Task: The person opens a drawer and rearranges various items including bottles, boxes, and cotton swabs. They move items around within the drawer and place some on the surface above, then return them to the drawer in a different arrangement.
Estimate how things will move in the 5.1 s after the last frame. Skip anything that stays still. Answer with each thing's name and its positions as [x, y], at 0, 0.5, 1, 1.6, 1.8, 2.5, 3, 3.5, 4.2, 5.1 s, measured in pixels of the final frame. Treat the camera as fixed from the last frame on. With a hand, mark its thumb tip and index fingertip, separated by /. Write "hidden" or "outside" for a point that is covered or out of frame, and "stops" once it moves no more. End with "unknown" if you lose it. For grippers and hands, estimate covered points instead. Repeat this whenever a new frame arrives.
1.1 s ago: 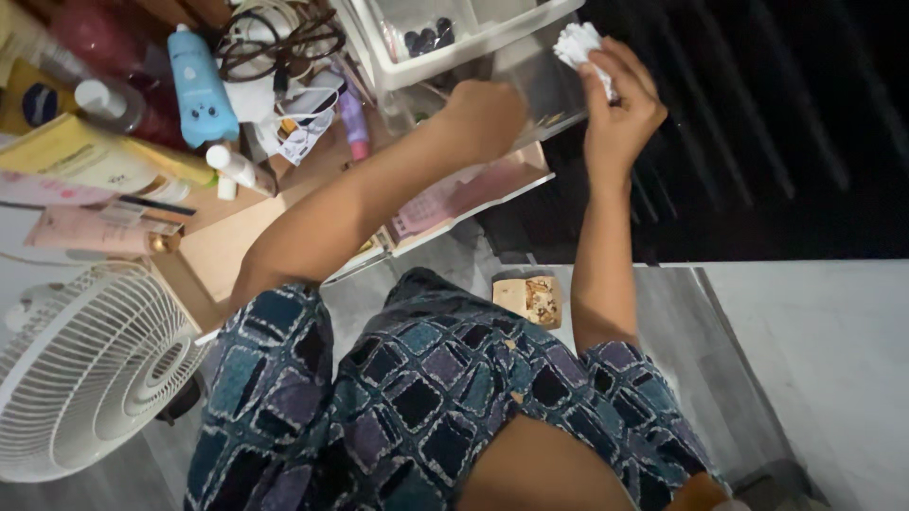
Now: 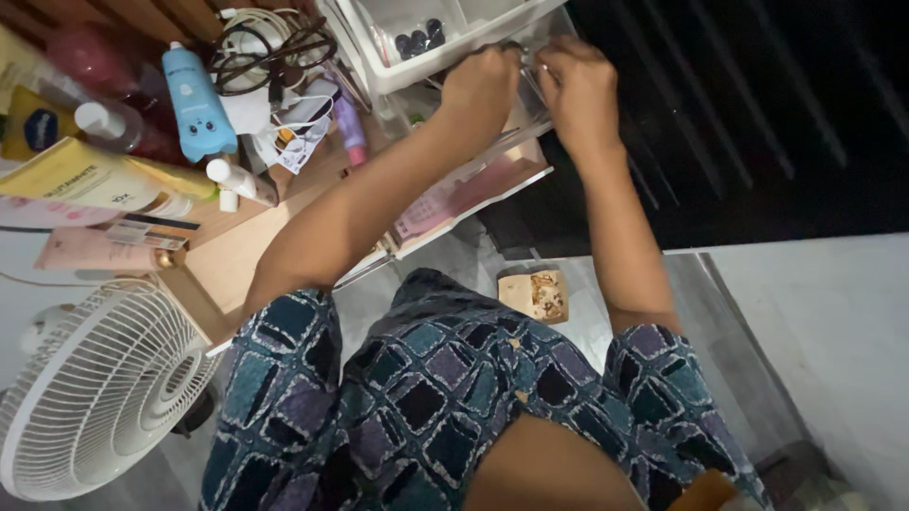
bunch of white cotton swabs: hidden [532, 75] [548, 74] [543, 60] [550, 84] [543, 79] [543, 79] [543, 79] hidden hidden
clear plastic drawer: [497, 97] [497, 97] [497, 97] [497, 97] [497, 97] [497, 97] [497, 97] [482, 124] [497, 103] [515, 143]
left hand: [506, 76]/[507, 66] [513, 78]/[522, 52] [509, 99]/[515, 97] [524, 110]/[546, 118] [523, 107]/[539, 106] [496, 96]/[502, 82] [444, 146]/[438, 126] [450, 196]/[444, 179] [428, 187]/[411, 150] [363, 254]/[358, 236]
right hand: [542, 68]/[542, 54] [541, 94]/[535, 67] [592, 95]/[572, 80] [593, 102]/[568, 91] [605, 106]/[577, 87] [581, 139]/[562, 130] [549, 96]/[547, 80] [537, 115]/[544, 92] [529, 94]/[539, 89] [493, 182]/[493, 177]

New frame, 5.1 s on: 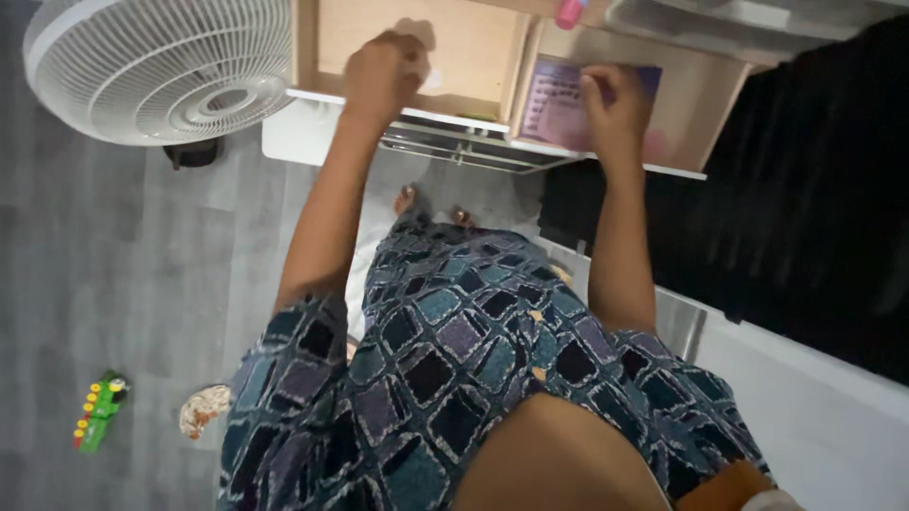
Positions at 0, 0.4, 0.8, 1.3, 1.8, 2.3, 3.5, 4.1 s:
flat purple and pink box: [591, 106] [591, 106] [591, 106] [567, 113] [560, 112] [547, 104] [625, 102] [434, 69]
left hand: [413, 74]/[420, 51] [425, 71]/[434, 67] [444, 95]/[450, 81] [451, 114]/[456, 113] [471, 82]/[477, 68] [499, 107]/[511, 89] [499, 124]/[502, 80] [362, 64]/[353, 40]
right hand: [586, 78]/[590, 73] [583, 75]/[588, 69] [593, 77]/[599, 71] [582, 90]/[581, 62] [578, 100]/[587, 68] [581, 89]/[598, 57] [703, 92]/[723, 99] [467, 106]/[476, 75]

